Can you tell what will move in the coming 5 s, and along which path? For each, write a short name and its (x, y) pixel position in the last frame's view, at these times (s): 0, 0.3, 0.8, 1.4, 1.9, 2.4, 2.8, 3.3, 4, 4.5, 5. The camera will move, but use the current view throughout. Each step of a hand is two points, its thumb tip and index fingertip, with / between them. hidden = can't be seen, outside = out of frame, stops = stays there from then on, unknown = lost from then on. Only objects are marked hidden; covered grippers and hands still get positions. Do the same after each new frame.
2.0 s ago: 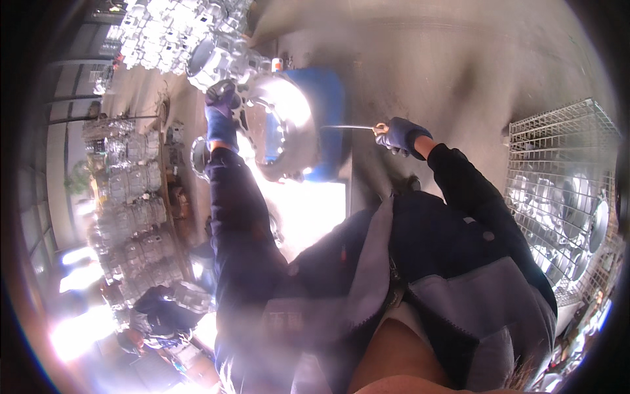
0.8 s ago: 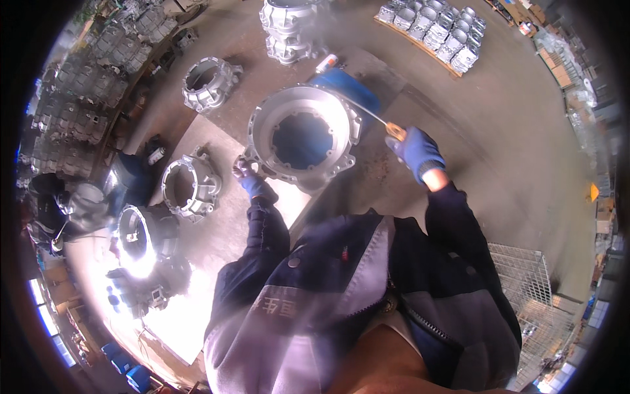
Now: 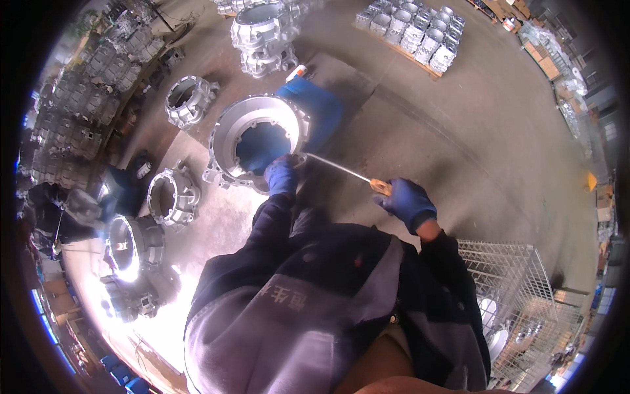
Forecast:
silver cast metal bell housing: (258, 141) (246, 133) (216, 87) (252, 1) (262, 4) stops
silver cast metal bell housing: (174, 195) (174, 195) (174, 195) (174, 195) (174, 195) (174, 195) (170, 197) (173, 198) (201, 222) (192, 209) (245, 116)
air blow gun with long metal nozzle: (369, 181) (372, 180) (400, 172) (409, 166) (400, 149) (350, 153) (367, 195) (353, 207) (343, 217) (348, 211) (371, 206)
left hand: (295, 167)/(290, 161) (280, 157)/(273, 150) (205, 91)/(209, 83) (265, 4)/(266, 4) (277, 33)/(271, 19) (225, 205)/(214, 199) (204, 197)/(185, 193) (197, 196)/(184, 197) (219, 211)/(216, 216) (181, 197)/(188, 199) (271, 126)/(262, 126)
right hand: (376, 195)/(385, 194) (381, 200)/(375, 193) (401, 184)/(395, 181) (403, 169)/(397, 168) (405, 154)/(395, 156) (351, 168)/(346, 166) (366, 211)/(365, 208) (349, 221)/(349, 223) (338, 234)/(340, 227) (342, 223)/(344, 217) (369, 222)/(368, 214)

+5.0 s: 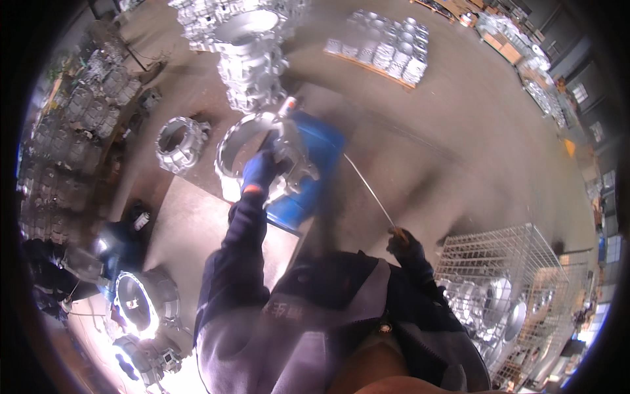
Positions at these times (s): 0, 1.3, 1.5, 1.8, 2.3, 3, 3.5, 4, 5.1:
silver cast metal bell housing: (262, 158) (295, 158) (296, 158) (296, 163) (290, 161) stops
air blow gun with long metal nozzle: (393, 225) (371, 192) (390, 197) (384, 229) (369, 220) (369, 215) (365, 225) (365, 225) (364, 236)
left hand: (287, 165)/(276, 165) (283, 192)/(270, 164) (304, 189)/(298, 172) (309, 185)/(295, 178) (312, 176)/(291, 171) (310, 174)/(288, 167) (309, 173)/(286, 167) (307, 176)/(289, 169) (296, 159)/(296, 156)
right hand: (394, 239)/(391, 232) (381, 207)/(392, 205) (395, 212)/(400, 212) (385, 236)/(386, 241) (369, 233)/(373, 235) (366, 227)/(361, 226) (367, 238)/(361, 239) (365, 243)/(359, 234) (359, 252)/(355, 245)

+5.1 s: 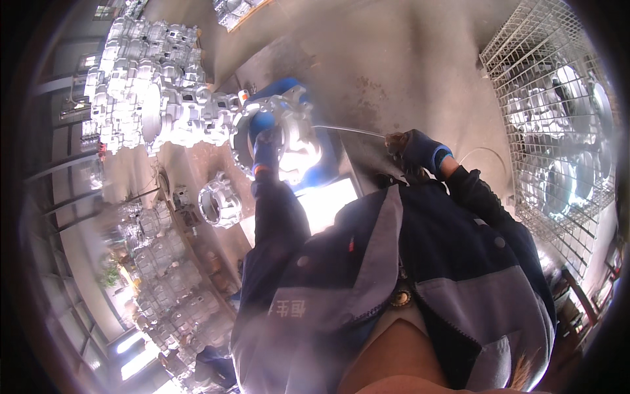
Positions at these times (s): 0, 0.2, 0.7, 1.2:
air blow gun with long metal nozzle: (385, 137) (375, 146) (387, 130) (390, 135)
left hand: (280, 134)/(280, 130) (285, 152)/(279, 149) (295, 151)/(286, 157) (276, 139)/(270, 131)
right hand: (392, 156)/(385, 152) (388, 159)/(378, 156) (400, 155)/(398, 149) (398, 157)/(389, 150)

